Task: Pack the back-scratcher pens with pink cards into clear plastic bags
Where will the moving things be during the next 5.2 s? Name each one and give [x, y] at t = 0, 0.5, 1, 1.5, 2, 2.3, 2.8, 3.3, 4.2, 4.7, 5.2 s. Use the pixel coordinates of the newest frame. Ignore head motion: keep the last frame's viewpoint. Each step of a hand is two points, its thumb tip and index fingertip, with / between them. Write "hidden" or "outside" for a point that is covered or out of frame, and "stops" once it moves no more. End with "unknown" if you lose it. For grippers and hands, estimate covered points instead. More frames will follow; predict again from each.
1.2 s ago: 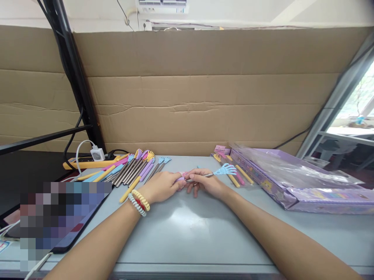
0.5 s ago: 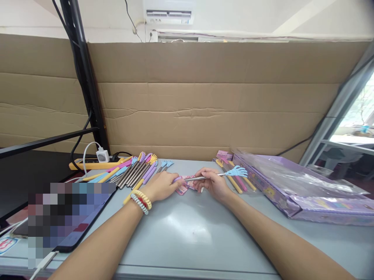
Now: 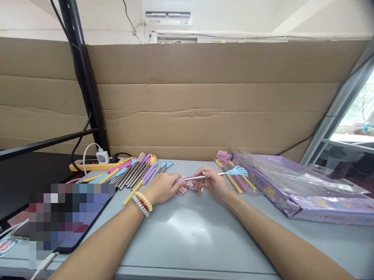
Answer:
back-scratcher pen with blue claw and purple handle: [203, 177] [205, 180] [179, 171] [178, 182] [180, 186] [184, 183] [185, 179] [182, 180] [181, 181] [179, 182] [178, 179]
left hand: [184, 181]/[178, 187] [186, 184]/[181, 190] [161, 172]/[156, 177] [167, 180]/[163, 180] [173, 184]/[167, 186] [179, 185]/[175, 185] [181, 182]/[181, 181] [182, 181]/[176, 185] [181, 181]/[180, 183] [179, 183]/[181, 184] [176, 181]/[169, 181]
right hand: [202, 174]/[197, 177] [198, 175]/[190, 183] [215, 160]/[201, 168] [184, 184]/[193, 192] [180, 187]/[194, 197] [187, 185]/[193, 191] [193, 181]/[194, 180] [194, 181]/[195, 184] [197, 181]/[195, 183] [199, 184]/[195, 185] [198, 182]/[199, 186]

